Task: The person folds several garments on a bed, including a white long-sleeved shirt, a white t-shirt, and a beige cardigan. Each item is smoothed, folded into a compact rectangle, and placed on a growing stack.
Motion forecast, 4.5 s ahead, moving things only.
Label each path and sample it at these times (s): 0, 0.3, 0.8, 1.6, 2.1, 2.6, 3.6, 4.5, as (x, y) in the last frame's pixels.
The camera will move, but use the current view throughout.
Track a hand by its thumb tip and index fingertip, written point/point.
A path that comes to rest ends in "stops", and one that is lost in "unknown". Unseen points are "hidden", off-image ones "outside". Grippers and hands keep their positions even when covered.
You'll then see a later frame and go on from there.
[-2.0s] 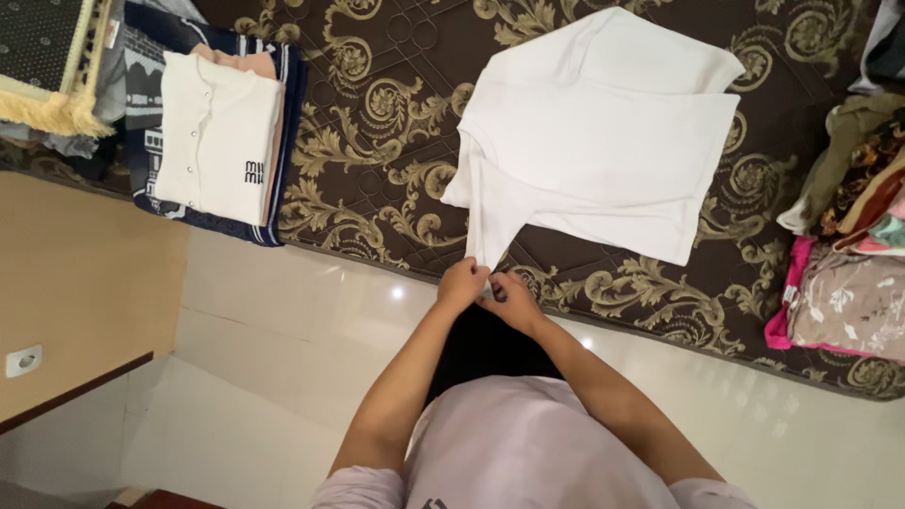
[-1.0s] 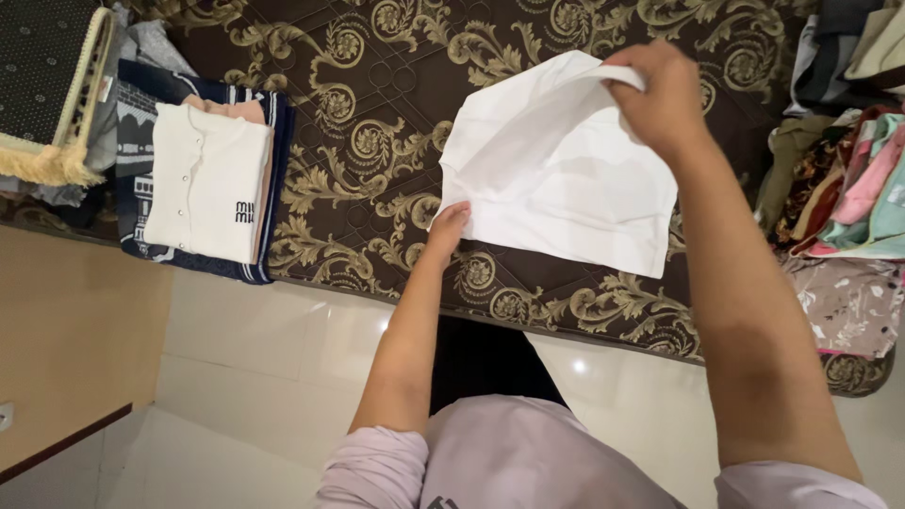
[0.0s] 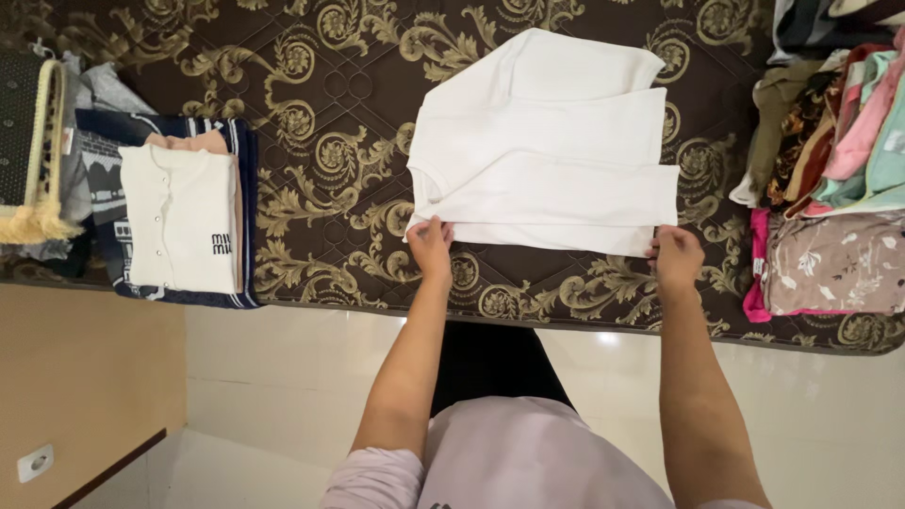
left hand: (435, 219)/(429, 225) (446, 203)/(439, 190) (438, 213)/(434, 199) (429, 230)/(429, 235) (428, 228)/(431, 233) (430, 252)/(428, 250) (421, 242)/(423, 237) (499, 254)/(512, 227)
right hand: (663, 231)/(662, 229) (659, 213)/(652, 224) (677, 206)/(679, 210) (640, 237)/(649, 242) (647, 228)/(643, 242) (646, 244)/(646, 256) (644, 239)/(647, 251) (546, 249)/(540, 230)

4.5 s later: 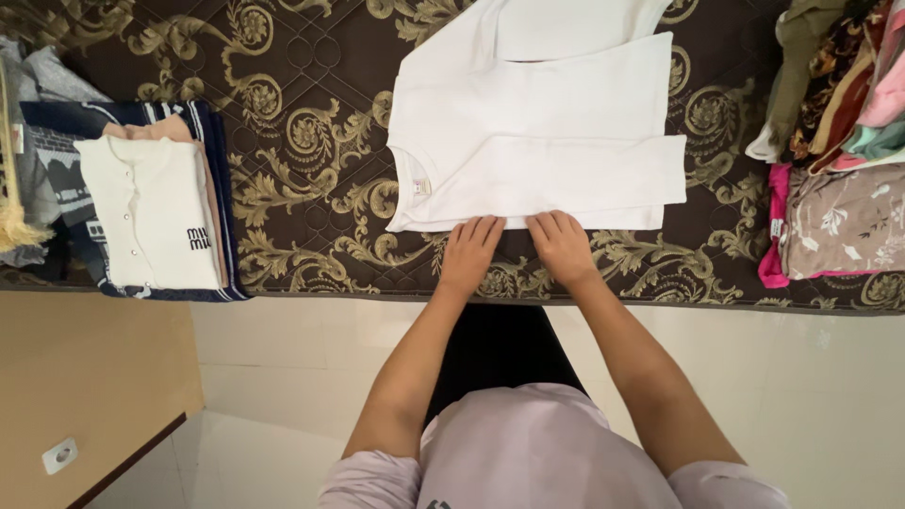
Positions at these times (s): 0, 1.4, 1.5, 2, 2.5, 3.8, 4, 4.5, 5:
white long-sleeved shirt: (533, 124) (530, 125) (529, 125) (522, 119) (510, 123) (503, 161) (500, 162) (501, 165) (490, 158)
left hand: (487, 245)/(499, 216) (462, 236)/(484, 214) (447, 239)/(470, 217) (427, 200)/(425, 198) (401, 65)/(384, 35) (396, 142)/(393, 130) (396, 156)/(395, 139) (400, 164)/(396, 147) (399, 154)/(392, 129)
right hand: (539, 236)/(530, 217) (623, 218)/(624, 213) (639, 219)/(637, 216) (647, 193)/(643, 192) (619, 43)/(614, 6) (635, 137)/(628, 121) (635, 148)/(623, 127) (565, 29)/outside (567, 110)/(574, 100)

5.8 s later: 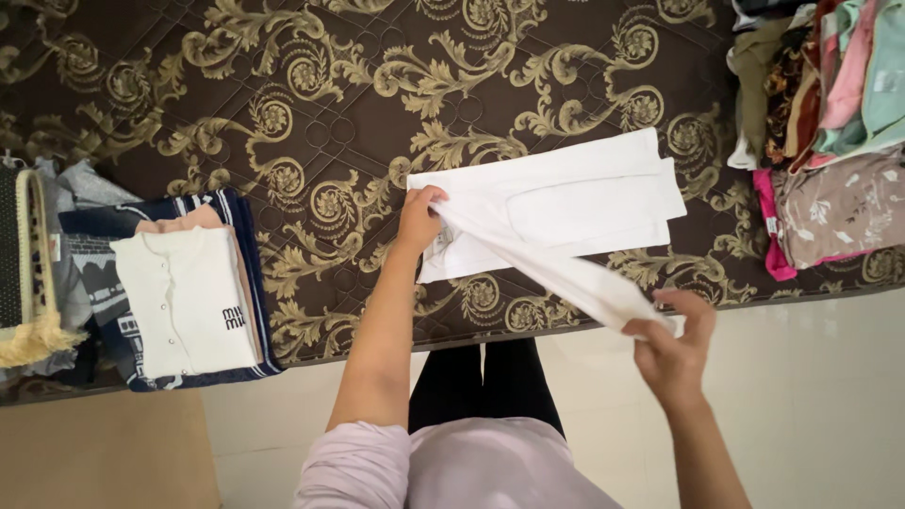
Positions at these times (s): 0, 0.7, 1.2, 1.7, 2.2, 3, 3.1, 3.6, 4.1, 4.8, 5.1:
white long-sleeved shirt: (540, 212) (551, 217) (544, 207) (543, 200) (546, 202) (558, 196) (560, 196) (559, 205) (566, 207) (533, 230) (524, 217)
left hand: (432, 216)/(444, 198) (443, 202)/(436, 196) (443, 197)/(441, 193) (443, 182)/(436, 180) (445, 181)/(436, 178) (543, 192)/(541, 156) (549, 198)/(543, 158) (568, 204)/(583, 178) (611, 203)/(592, 163) (524, 219)/(527, 207) (480, 225)/(482, 225)
right hand: (644, 329)/(630, 329) (664, 235)/(667, 217) (637, 201)/(664, 201) (647, 178)/(680, 153) (674, 183)/(699, 146) (609, 174)/(630, 143) (631, 170)/(655, 141) (644, 174)/(686, 162) (659, 180)/(667, 165) (562, 233)/(565, 210) (511, 273)/(498, 247)

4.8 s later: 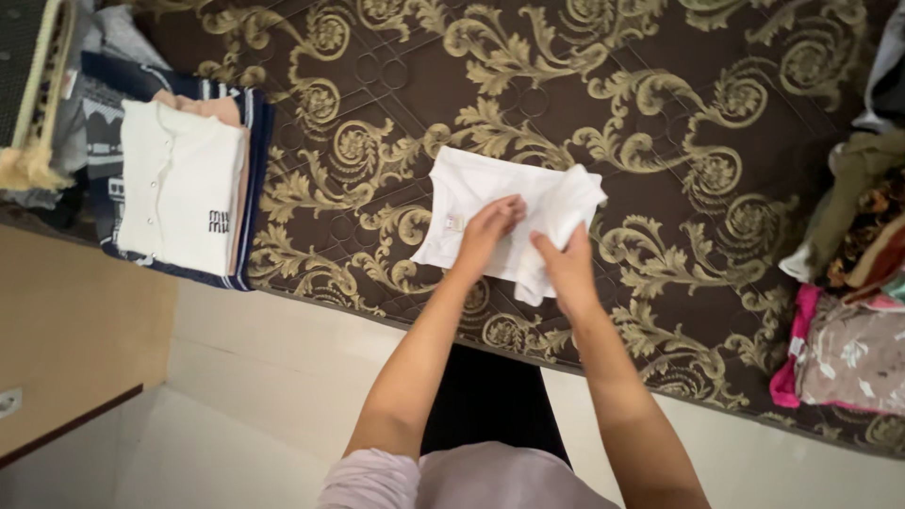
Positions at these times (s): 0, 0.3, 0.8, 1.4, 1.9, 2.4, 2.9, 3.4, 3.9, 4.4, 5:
white long-sleeved shirt: (512, 223) (508, 207) (499, 210) (495, 212) (495, 208) (506, 209) (508, 198) (513, 204) (513, 198) (514, 197) (508, 203)
left hand: (506, 207)/(517, 197) (460, 193)/(466, 195) (453, 220)/(442, 198) (469, 160)/(469, 145) (462, 149)/(458, 135) (473, 138)/(466, 121) (523, 189)/(525, 152) (504, 228)/(497, 182) (455, 254)/(461, 239) (456, 242)/(460, 239) (468, 253)/(476, 242)
right hand: (535, 239)/(551, 217) (466, 256)/(466, 224) (524, 231)/(539, 199) (551, 173)/(557, 158) (557, 168)/(565, 164) (562, 155)/(572, 160) (519, 196)/(539, 158) (564, 218)/(580, 190) (555, 275)/(568, 267) (553, 280)/(561, 281) (565, 240)/(582, 227)

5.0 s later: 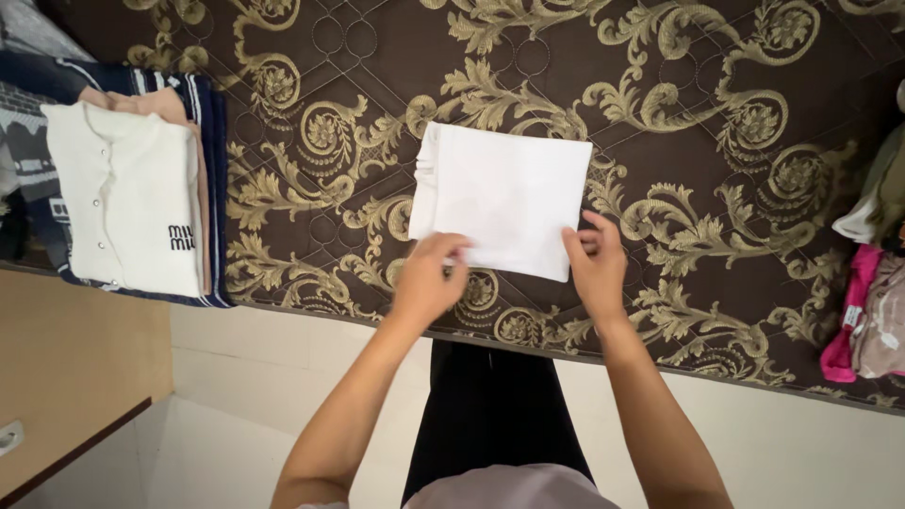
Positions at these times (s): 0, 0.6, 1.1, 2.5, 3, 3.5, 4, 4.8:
white long-sleeved shirt: (502, 198) (538, 209) (583, 189) (576, 177) (576, 172) (563, 197) (500, 287) (40, 290)
left hand: (463, 260)/(470, 246) (442, 169)/(516, 162) (501, 157)/(531, 169) (521, 123)/(509, 130) (512, 112)/(499, 109) (502, 191)/(482, 193) (463, 255)/(466, 234) (82, 252)/(83, 214)
right hand: (568, 232)/(586, 215) (540, 284)/(523, 232) (556, 277)/(541, 238) (633, 147)/(635, 156) (637, 140)/(647, 150) (585, 210)/(593, 212) (550, 270)/(549, 255) (152, 248)/(169, 210)

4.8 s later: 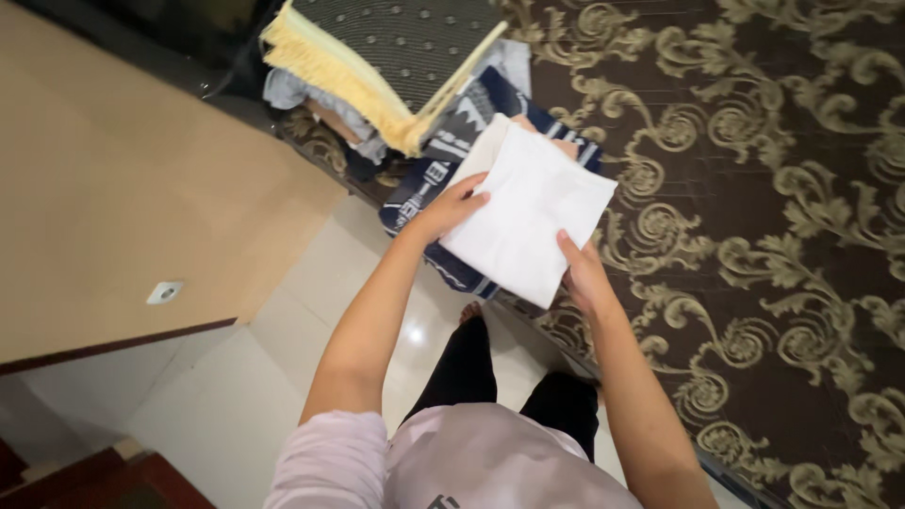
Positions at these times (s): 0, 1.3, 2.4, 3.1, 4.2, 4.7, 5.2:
white long-sleeved shirt: (527, 212) (518, 178) (509, 185) (509, 185) (509, 185) (509, 185) hidden
left hand: (488, 198)/(492, 180) (453, 187)/(451, 177) (410, 176)/(411, 168) (426, 186)/(430, 177) (798, 431)/(816, 428) outside outside
right hand: (561, 232)/(559, 218) (526, 223)/(533, 207) (499, 211)/(500, 182) (498, 218)/(502, 184) outside outside outside

